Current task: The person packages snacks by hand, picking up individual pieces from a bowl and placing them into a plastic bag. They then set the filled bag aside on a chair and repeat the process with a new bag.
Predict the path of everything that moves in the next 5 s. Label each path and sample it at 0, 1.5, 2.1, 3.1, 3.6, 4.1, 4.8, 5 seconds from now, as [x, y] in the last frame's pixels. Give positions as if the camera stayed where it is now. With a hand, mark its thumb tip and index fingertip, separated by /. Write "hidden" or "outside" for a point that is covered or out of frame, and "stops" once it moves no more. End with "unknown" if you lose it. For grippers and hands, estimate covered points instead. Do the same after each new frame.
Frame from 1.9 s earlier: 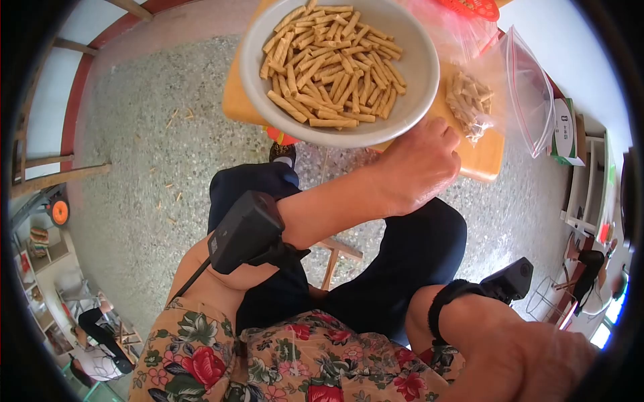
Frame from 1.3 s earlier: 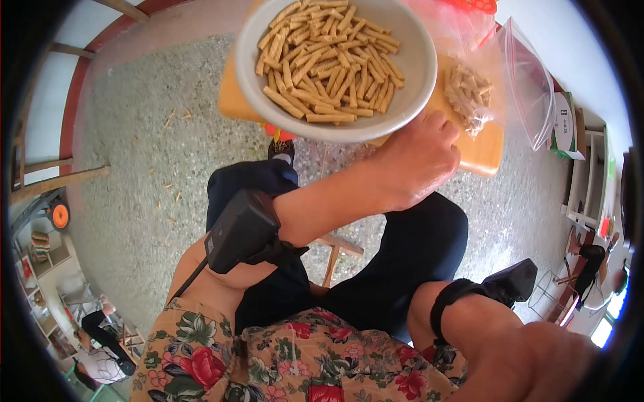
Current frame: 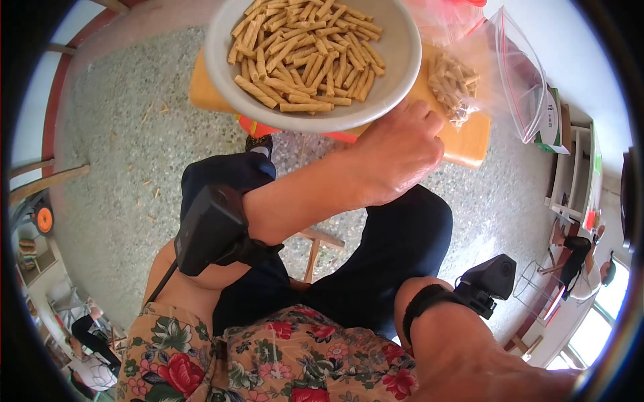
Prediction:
tan snack stick: hidden hidden hidden hidden hidden hidden [346, 3] outside
left hand: [414, 159]/[417, 156] outside [337, 25]/outside outside [326, 34]/[320, 28] [327, 33]/[323, 29] [325, 8]/outside [378, 4]/outside

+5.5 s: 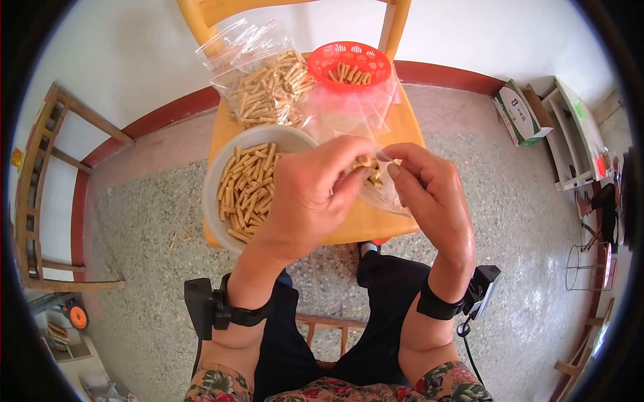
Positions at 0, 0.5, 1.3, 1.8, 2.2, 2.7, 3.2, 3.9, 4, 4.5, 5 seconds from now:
partly filled clear zip bag: [376, 175] [389, 170] [369, 171] [368, 169] [369, 169] [383, 176] [395, 176] [378, 170] [375, 168] [375, 186] [360, 190]
tan snack stick: hidden hidden hidden [283, 148] [283, 140] [370, 166] hidden hidden hidden hidden hidden
left hand: [357, 171]/[367, 155] [355, 155]/[362, 143] [277, 174]/[279, 167] [276, 161]/[276, 160] [287, 155]/[290, 141] [364, 180]/[365, 165] [368, 169]/[377, 159] [334, 145]/[337, 117] [333, 148]/[333, 120] [351, 164]/[346, 159] [257, 162]/[259, 157]
right hand: [396, 173]/[389, 163] [410, 170]/[405, 154] [389, 176]/[389, 160] [388, 177]/[387, 160] [386, 177]/[385, 159] [400, 178]/[395, 162] [411, 179]/[405, 165] [407, 181]/[405, 161] [402, 195]/[400, 163] [414, 176]/[405, 162] [393, 159]/[393, 157]

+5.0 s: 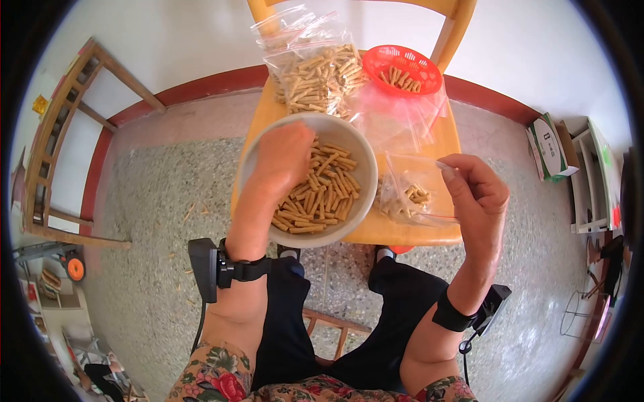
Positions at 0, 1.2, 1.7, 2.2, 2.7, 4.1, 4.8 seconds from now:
partly filled clear zip bag: [412, 193] [417, 196] [434, 208] [424, 196] [415, 196] [425, 195] [425, 191]
left hand: [302, 148]/[305, 143] [340, 133]/[345, 126] [416, 204]/[432, 193] [301, 135]/[302, 126] [309, 157]/[311, 155] [330, 138]/[333, 131] [331, 182]/[336, 175]
right hand: [445, 169]/[445, 167] [441, 165]/[440, 160] [440, 165]/[439, 163] [457, 164]/[452, 163] [442, 166]/[438, 162] [459, 163]/[455, 161] [451, 162]/[446, 164]

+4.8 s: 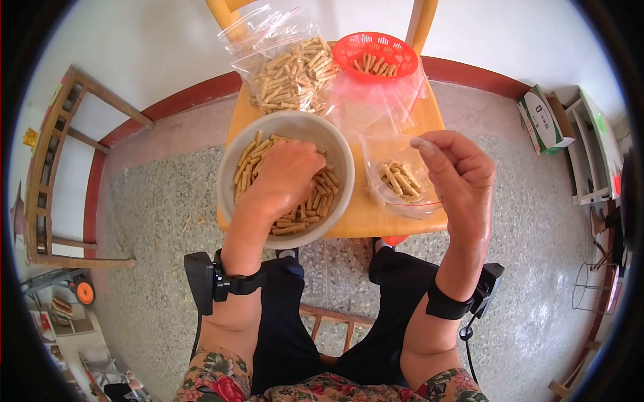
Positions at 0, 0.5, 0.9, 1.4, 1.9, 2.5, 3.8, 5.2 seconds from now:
partly filled clear zip bag: [397, 178] [393, 175] [392, 178] [398, 177] [394, 177] [392, 175] [404, 180] [384, 181]
tan snack stick: hidden [312, 140] [345, 161] hidden hidden hidden hidden hidden
left hand: [308, 179]/[312, 171] [308, 139]/[313, 130] [330, 156]/[338, 134] [324, 136]/[323, 127] [277, 154]/[273, 148] [283, 165]/[282, 157] [376, 180]/[384, 164] [326, 165]/[335, 141]
right hand: [423, 144]/[418, 146] [409, 146]/[406, 147] [404, 149]/[399, 151] [418, 148]/[413, 147] [421, 145]/[414, 146] [414, 146]/[408, 149] [412, 148]/[407, 151] [394, 152]/[389, 154]

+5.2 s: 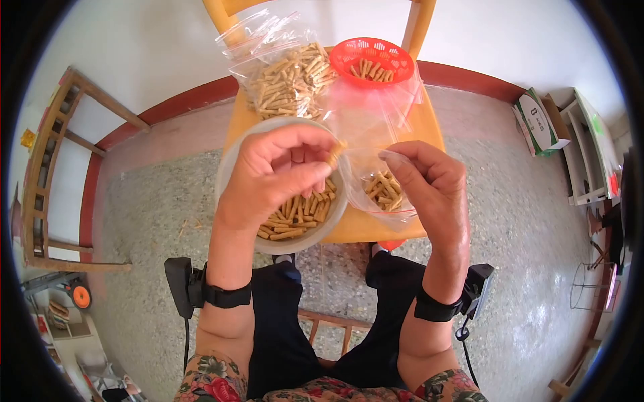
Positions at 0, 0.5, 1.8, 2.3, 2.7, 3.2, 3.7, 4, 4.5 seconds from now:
partly filled clear zip bag: [381, 186] [396, 192] [385, 184] [386, 184] [396, 182] [387, 187] [402, 199] [407, 200] [400, 194]
tan snack stick: hidden hidden [292, 161] [319, 162] hidden hidden hidden hidden hidden
left hand: [324, 171]/[333, 147] [369, 181]/[382, 171] [292, 169]/[293, 162] [310, 155]/[320, 141] [358, 161]/[365, 153] [315, 160]/[315, 157] [390, 213]/[389, 206] [393, 215]/[386, 210] [368, 194]/[370, 182]
right hand: [391, 158]/[386, 160] [399, 158]/[393, 158] [401, 151]/[395, 152] [398, 152]/[393, 154] [414, 149]/[408, 151] [401, 161]/[396, 164] [407, 173]/[400, 175] [412, 174]/[405, 176] [414, 169]/[408, 171]

